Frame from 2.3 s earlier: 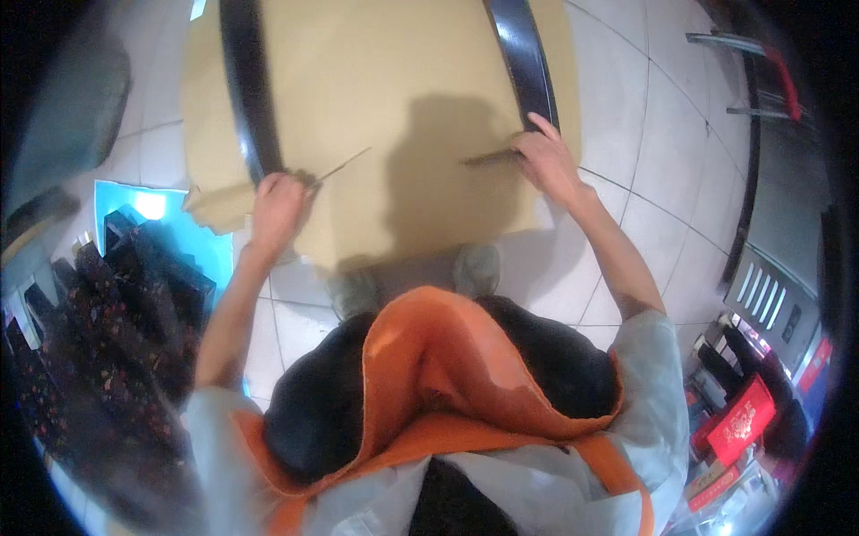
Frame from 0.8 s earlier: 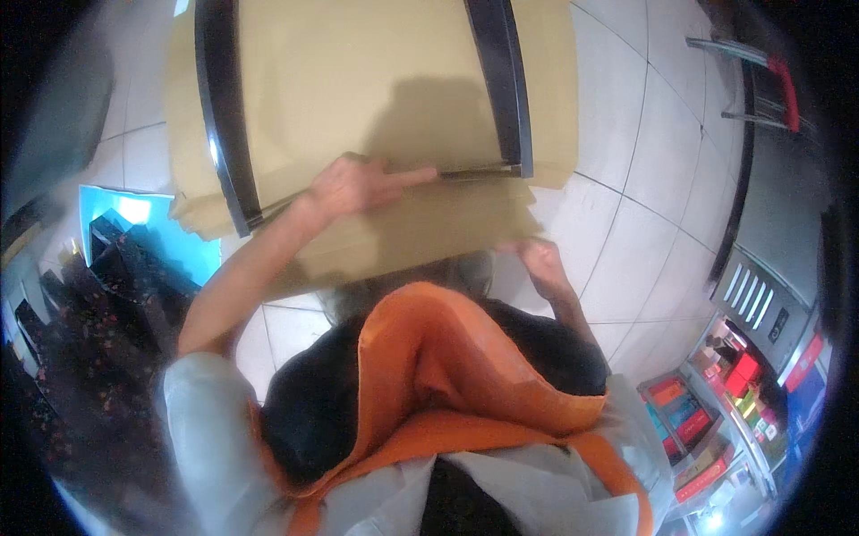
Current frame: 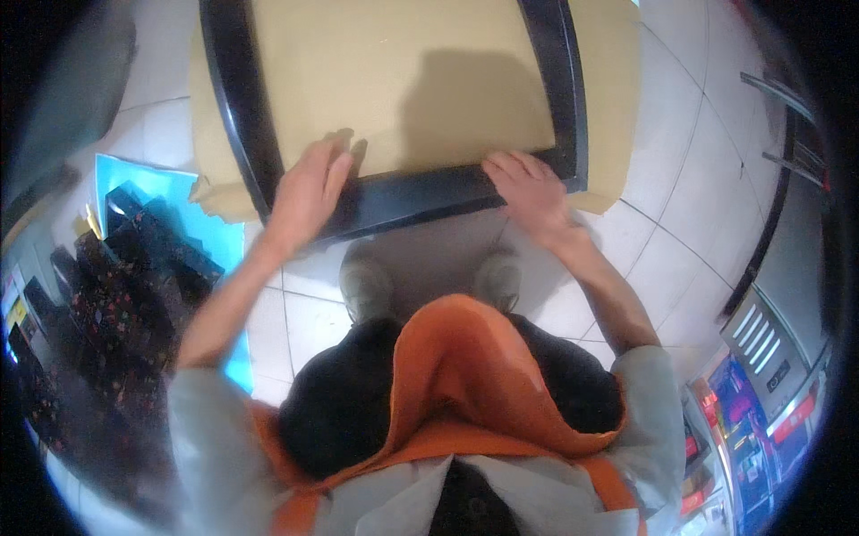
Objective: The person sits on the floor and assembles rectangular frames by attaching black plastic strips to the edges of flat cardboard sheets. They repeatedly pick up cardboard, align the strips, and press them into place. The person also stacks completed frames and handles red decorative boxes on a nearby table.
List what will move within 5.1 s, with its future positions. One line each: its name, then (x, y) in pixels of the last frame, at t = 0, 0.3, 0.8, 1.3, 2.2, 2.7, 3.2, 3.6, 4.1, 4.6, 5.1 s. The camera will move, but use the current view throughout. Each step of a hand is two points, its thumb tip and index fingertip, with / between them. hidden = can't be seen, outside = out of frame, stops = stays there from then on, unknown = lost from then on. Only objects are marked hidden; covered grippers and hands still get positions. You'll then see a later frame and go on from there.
cardboard box tray with black edges: (396, 74) (394, 76) (392, 59) (394, 51) (426, 74) (444, 97) (435, 69) (443, 68) (438, 74) (438, 76) (440, 82)
left hand: (362, 168)/(355, 148) (361, 226)/(343, 206) (333, 227)/(300, 207) (336, 226)/(297, 198) (331, 207)/(318, 170) (319, 231)/(332, 205) (356, 181)/(346, 175) (408, 183)/(435, 163) (440, 180)/(498, 183) stops
right hand: (506, 204)/(491, 166) (502, 203)/(504, 175) (539, 191)/(549, 168) (539, 190)/(547, 163) (554, 106)/(584, 61) (620, 158)/(615, 131) (571, 183)/(571, 174) (546, 180)/(549, 176) (537, 190)/(538, 186) (533, 189)/(529, 177) (560, 261)/(540, 241)

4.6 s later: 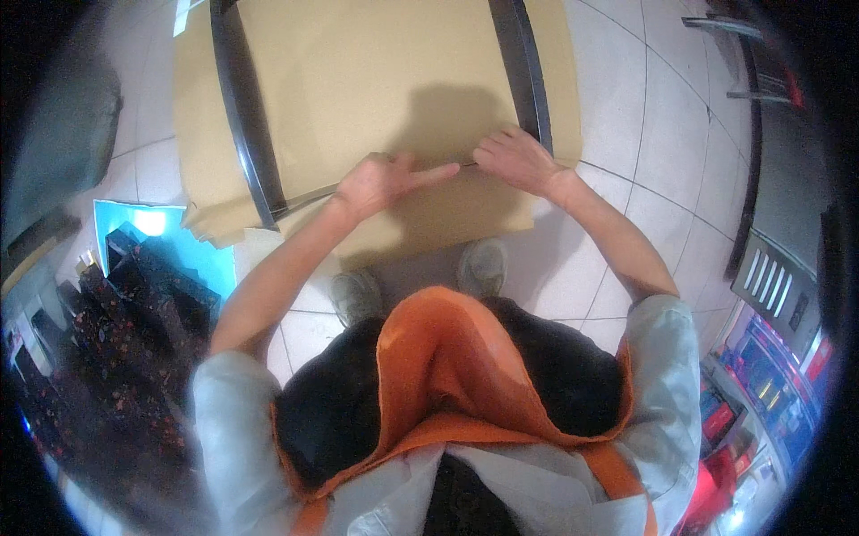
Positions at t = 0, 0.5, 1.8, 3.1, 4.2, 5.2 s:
cardboard box tray with black edges: (378, 80) (381, 86) (375, 72) (366, 64) (232, 56) (92, 498)
cardboard cover sheet with crumpled edge: (209, 218) (209, 218) (209, 218) (209, 218) (209, 218) (358, 32)
left hand: (396, 173)/(453, 166) (397, 170)/(451, 160) (353, 213)/(342, 184) (319, 215)/(294, 187) (190, 309)/(160, 281) outside
right hand: (489, 164)/(483, 153) (531, 227)/(509, 214) (469, 122)/(465, 110) (512, 168)/(515, 139) (539, 121)/(539, 97) (393, 93)/(383, 95)

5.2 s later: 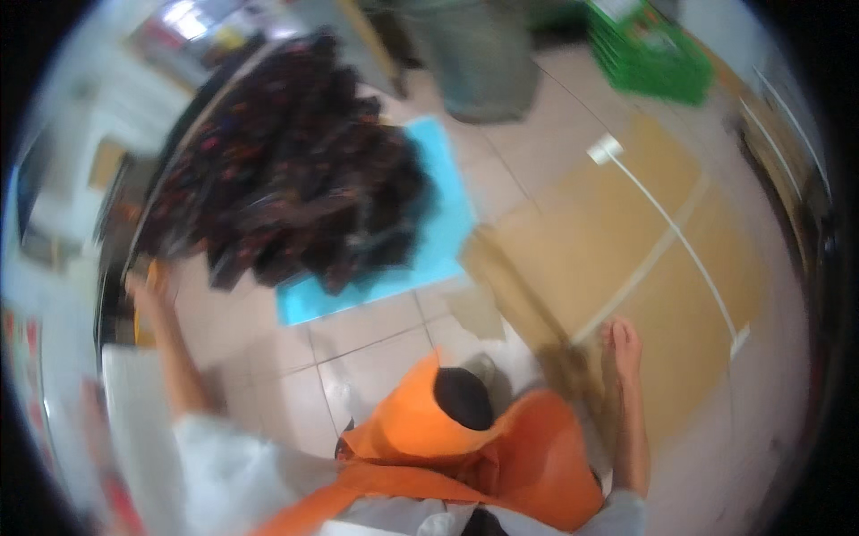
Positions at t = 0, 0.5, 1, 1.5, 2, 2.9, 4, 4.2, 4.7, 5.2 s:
cardboard box tray with black edges: (181, 145) hidden hidden hidden hidden hidden (202, 107) stops
cardboard cover sheet with crumpled edge: (631, 275) (626, 260) (626, 272) (644, 256) stops
left hand: (133, 278)/(141, 271) (514, 212)/(502, 200) (504, 205)/(494, 204) (568, 256)/(578, 235) (704, 299)/(713, 290) (666, 331)/(666, 319) (591, 482)/(597, 483) (604, 475)/(595, 485) (586, 385)/(607, 377) (611, 372)/(644, 375)
right hand: (616, 324)/(611, 319) (681, 396)/(684, 396) (679, 393)/(684, 395) (686, 362)/(704, 353) (710, 327)/(721, 324) (726, 334)/(726, 333) (591, 445)/(589, 426) (618, 389)/(607, 374) (610, 445)/(604, 432) (611, 389)/(615, 371)

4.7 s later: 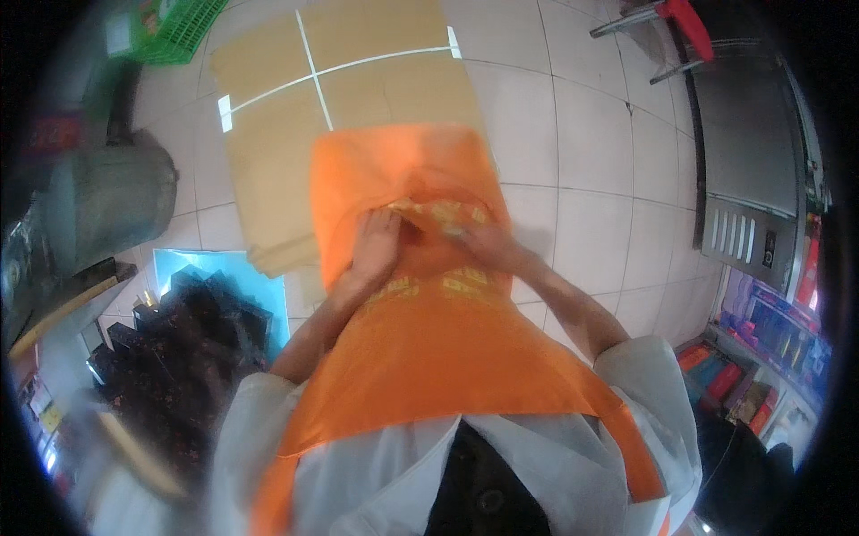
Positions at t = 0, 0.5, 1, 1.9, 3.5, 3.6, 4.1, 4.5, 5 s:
white packing strap: (342, 66) (342, 66) (342, 66) (342, 66) (342, 66) (342, 66) (342, 66) (362, 67) (365, 65)
small utility knife: hidden hidden (426, 250) (474, 165) (448, 136) (457, 114) (452, 96) (462, 84) (450, 70)
small yellow paper packet: hidden hidden (446, 266) (492, 111) stops
left hand: (396, 235)/(401, 213) (391, 219)/(409, 193) (387, 220)/(400, 200) (450, 170)/(452, 155) (421, 140)/(433, 134) (425, 107)/(437, 99) (434, 85)/(433, 81) (428, 55)/(426, 49) (430, 67)/(428, 65)
right hand: (448, 242)/(440, 237) (414, 211)/(404, 200) (446, 267)/(432, 260) (525, 176)/(532, 149) (466, 131)/(455, 134) (471, 105)/(465, 101) (457, 90)/(450, 86) (464, 84)/(462, 91) (452, 75)/(454, 77)

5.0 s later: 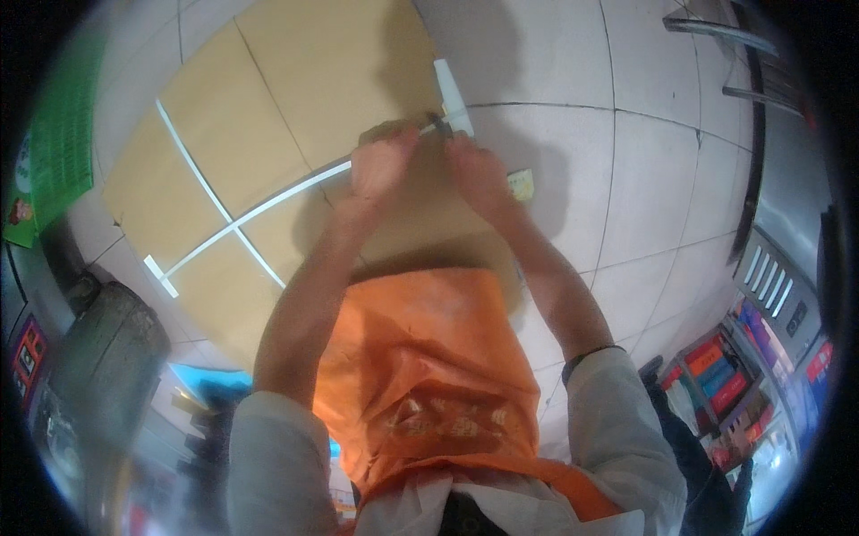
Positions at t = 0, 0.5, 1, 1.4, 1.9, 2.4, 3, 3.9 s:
white packing strap: (295, 189) (233, 311) (158, 323) stops
white packing strap: (242, 234) (242, 234) (242, 234) (240, 189) (233, 204) (215, 205) (193, 316) (295, 316)
small utility knife: (448, 135) (481, 161) (301, 167) (206, 97) (192, 112) (201, 92) (369, 389) hidden
left hand: (411, 145)/(408, 135) (366, 350)/(364, 330) (227, 256)/(214, 245) (206, 128)/(211, 139) (200, 132)/(199, 139) (206, 156)/(207, 163) (335, 394)/(324, 373) (354, 340)/(350, 328)
right hand: (453, 150)/(457, 150) (474, 174)/(465, 168) (303, 175)/(307, 172) (213, 101)/(217, 95) (200, 115)/(195, 108) (212, 105)/(209, 96) (376, 398)/(340, 375) (473, 456)/(473, 450)

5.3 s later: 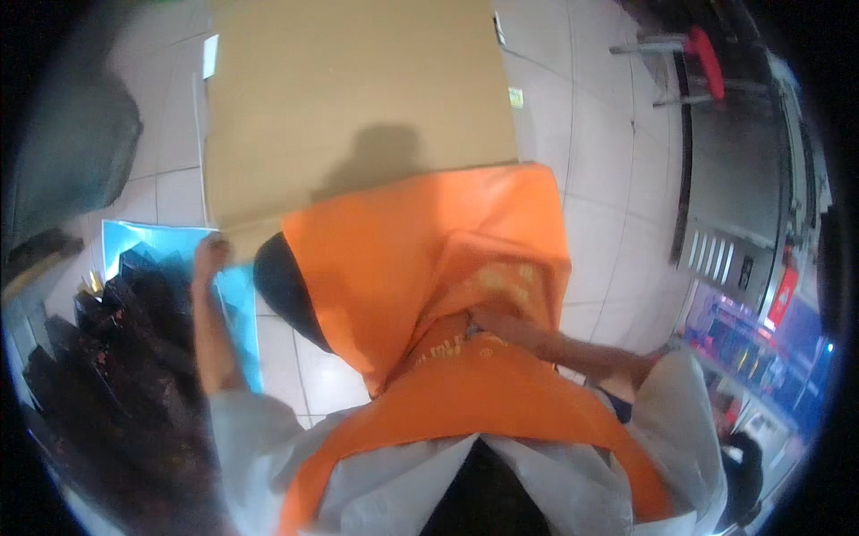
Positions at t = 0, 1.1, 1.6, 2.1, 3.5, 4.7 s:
cardboard cover sheet with crumpled edge: (356, 94) outside outside (577, 101) (568, 102) (568, 102)
flat slotted cardboard sheet: hidden (368, 82) (368, 82) (368, 82) (362, 101) (434, 73)
left hand: (230, 237)/(230, 239) outside (117, 97)/(100, 77) (322, 188)/(318, 176) (342, 236)/(339, 217) (307, 149)/(313, 145)
right hand: (476, 326)/(466, 326) (531, 8)/outside unknown

